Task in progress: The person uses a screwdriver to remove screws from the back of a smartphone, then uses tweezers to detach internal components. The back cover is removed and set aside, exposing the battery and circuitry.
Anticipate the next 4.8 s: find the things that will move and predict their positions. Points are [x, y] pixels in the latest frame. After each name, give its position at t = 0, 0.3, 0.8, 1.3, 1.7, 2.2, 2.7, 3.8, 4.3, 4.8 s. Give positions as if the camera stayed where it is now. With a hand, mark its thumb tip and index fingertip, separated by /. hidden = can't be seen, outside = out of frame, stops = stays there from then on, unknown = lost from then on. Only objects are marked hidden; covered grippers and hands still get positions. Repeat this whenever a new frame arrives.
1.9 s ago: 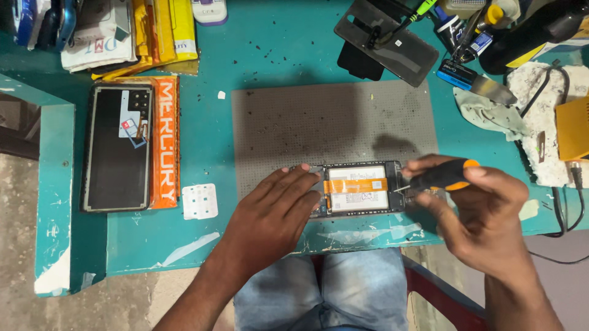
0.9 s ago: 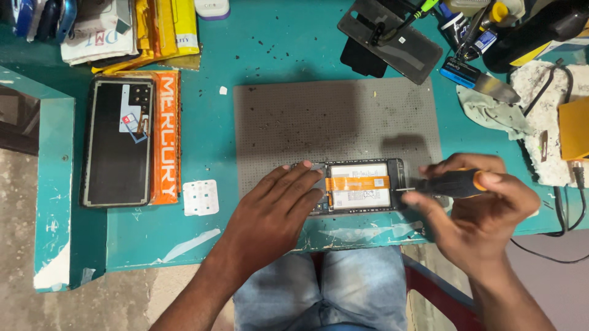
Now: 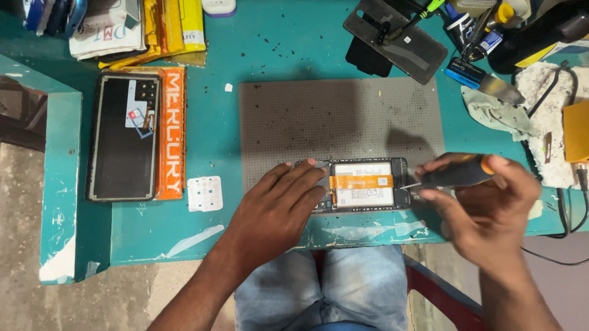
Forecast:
black and orange screwdriver: [451, 174] [455, 178] [456, 180] [455, 177] [450, 180] [454, 180] [454, 183] [448, 181] [487, 190] [461, 199]
left hand: [307, 201]/[319, 188] [307, 201]/[319, 187] [307, 201]/[318, 187] [309, 202]/[318, 188] [376, 201]/[386, 183] [397, 194]/[395, 182] [394, 194]/[390, 172] [397, 198]/[388, 174] [390, 182]/[381, 165] [290, 143]/[281, 136]
right hand: [422, 195]/[482, 159] [419, 197]/[491, 161] [430, 196]/[483, 158] [430, 203]/[479, 166] [421, 203]/[476, 172] [423, 193]/[495, 169] [419, 203]/[479, 171] [409, 203]/[487, 174] [444, 201]/[542, 188] [428, 209]/[510, 191]

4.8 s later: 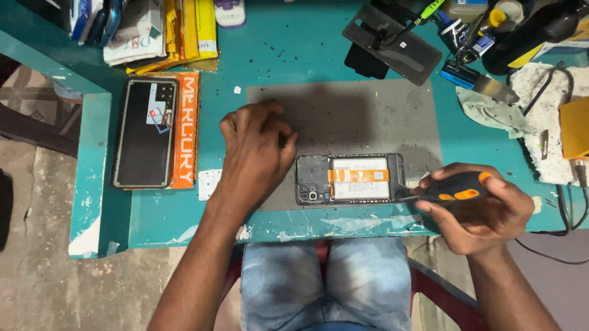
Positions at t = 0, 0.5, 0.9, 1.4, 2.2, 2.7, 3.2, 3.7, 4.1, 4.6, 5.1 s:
black and orange screwdriver: [449, 189] [445, 190] [432, 191] [441, 193] [433, 193] [427, 199] [432, 184] [435, 191] [430, 186] [433, 180] [439, 183]
left hand: [293, 142]/[285, 135] [294, 144]/[288, 137] [298, 144]/[291, 141] [293, 138]/[295, 136] [323, 208]/[331, 183] stops
right hand: [422, 201]/[490, 178] [417, 203]/[480, 178] [412, 209]/[456, 179] [435, 201]/[472, 181] [424, 202]/[456, 183] [431, 209]/[449, 190] [415, 208]/[446, 171] [412, 209]/[458, 179] [413, 211]/[447, 175] [411, 202]/[458, 162] [423, 202]/[460, 164]

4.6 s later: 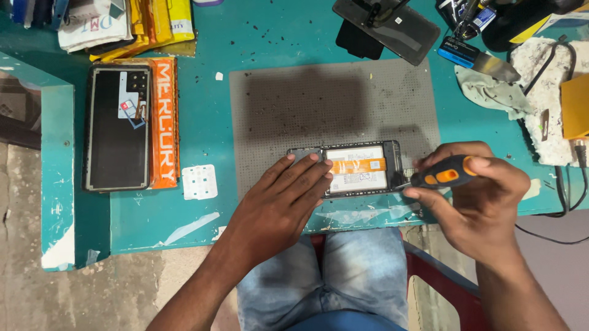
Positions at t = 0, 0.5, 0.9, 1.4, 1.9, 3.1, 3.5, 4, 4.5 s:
right hand: [414, 197]/[470, 156] [427, 196]/[472, 158] [425, 201]/[454, 171] [412, 203]/[459, 161] [415, 193]/[479, 152] [416, 207]/[455, 178] [418, 201]/[456, 170] [411, 198]/[465, 159] [419, 192]/[470, 162]

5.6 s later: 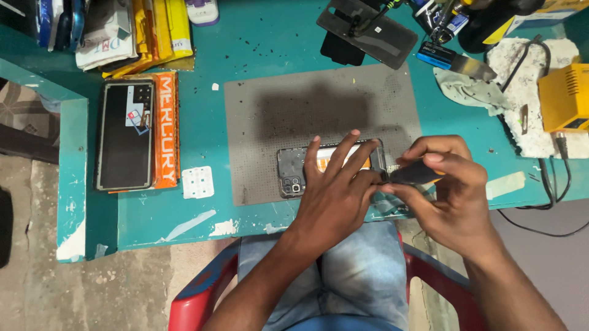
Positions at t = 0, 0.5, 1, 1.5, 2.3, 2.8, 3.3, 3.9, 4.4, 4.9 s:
black and orange screwdriver: [414, 173] [403, 172] [402, 167] [407, 171] [478, 132] [435, 132] [416, 125] [432, 138] [442, 141] [417, 116]
opened smartphone with exposed battery: [331, 168] [331, 167] [330, 168] [331, 169] [338, 176] [338, 176] [338, 176] [338, 176] [338, 176] [288, 143]
black motherboard cover with camera cutouts: [292, 172] [292, 172] [292, 172] [292, 172] [292, 172] [292, 172] [292, 172] [292, 172] [292, 172] [248, 152]
left hand: [378, 192]/[373, 182] [378, 191]/[372, 176] [375, 191]/[371, 179] [378, 190]/[371, 178] [286, 157]/[280, 147] [254, 153]/[250, 145] [243, 144]/[239, 136] [273, 146]/[277, 143] [281, 157]/[282, 147] [269, 194]/[235, 124]
right hand: [394, 189]/[431, 155] [396, 194]/[417, 161] [389, 199]/[423, 156] [395, 197]/[422, 160] [438, 154]/[520, 119] [424, 142]/[451, 105] [425, 140]/[438, 118] [424, 147]/[439, 124] [441, 150]/[465, 129] [319, 140]/[285, 146]

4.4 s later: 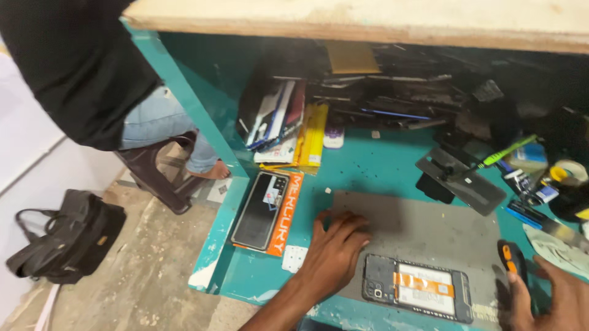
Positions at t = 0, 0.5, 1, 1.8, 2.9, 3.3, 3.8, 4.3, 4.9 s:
black and orange screwdriver: [515, 271] [505, 245] stops
opened smartphone with exposed battery: [417, 288] [380, 238] [403, 265] [408, 268] [407, 270] [406, 274] [407, 274] [409, 271] [416, 267]
black motherboard cover with camera cutouts: [379, 279] [347, 237] [372, 266] [372, 266] [327, 247] [321, 231] [306, 230] [300, 231] [249, 216]
left hand: [363, 245]/[366, 238] [356, 276]/[343, 214] [371, 295]/[362, 239] [374, 296]/[369, 239] [330, 279]/[324, 218] [314, 255]/[316, 214] [278, 219]/[315, 220] [266, 217]/[312, 221] [218, 225]/[260, 200]
right hand: [510, 279]/[537, 265] [403, 241]/[368, 237] [430, 268]/[401, 276] [420, 272]/[384, 267] [430, 310]/[438, 241] [431, 313]/[441, 241] [430, 312]/[441, 244] [435, 309]/[445, 242] [440, 298]/[466, 239]

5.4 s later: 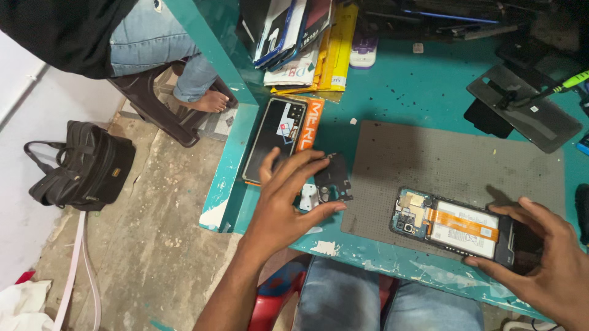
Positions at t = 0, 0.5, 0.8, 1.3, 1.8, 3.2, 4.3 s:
left hand: [342, 211]/[326, 164] [343, 217]/[335, 162] [340, 216]/[335, 160] [385, 238]/[385, 190] [407, 248]/[403, 197] [408, 246]/[404, 201] [468, 272]/[465, 214]
right hand: [477, 265]/[518, 201] [477, 262]/[522, 201] [475, 265]/[522, 204] [477, 263]/[525, 195] [561, 219]/[570, 192] [526, 226]/[530, 199] [528, 221]/[525, 201]

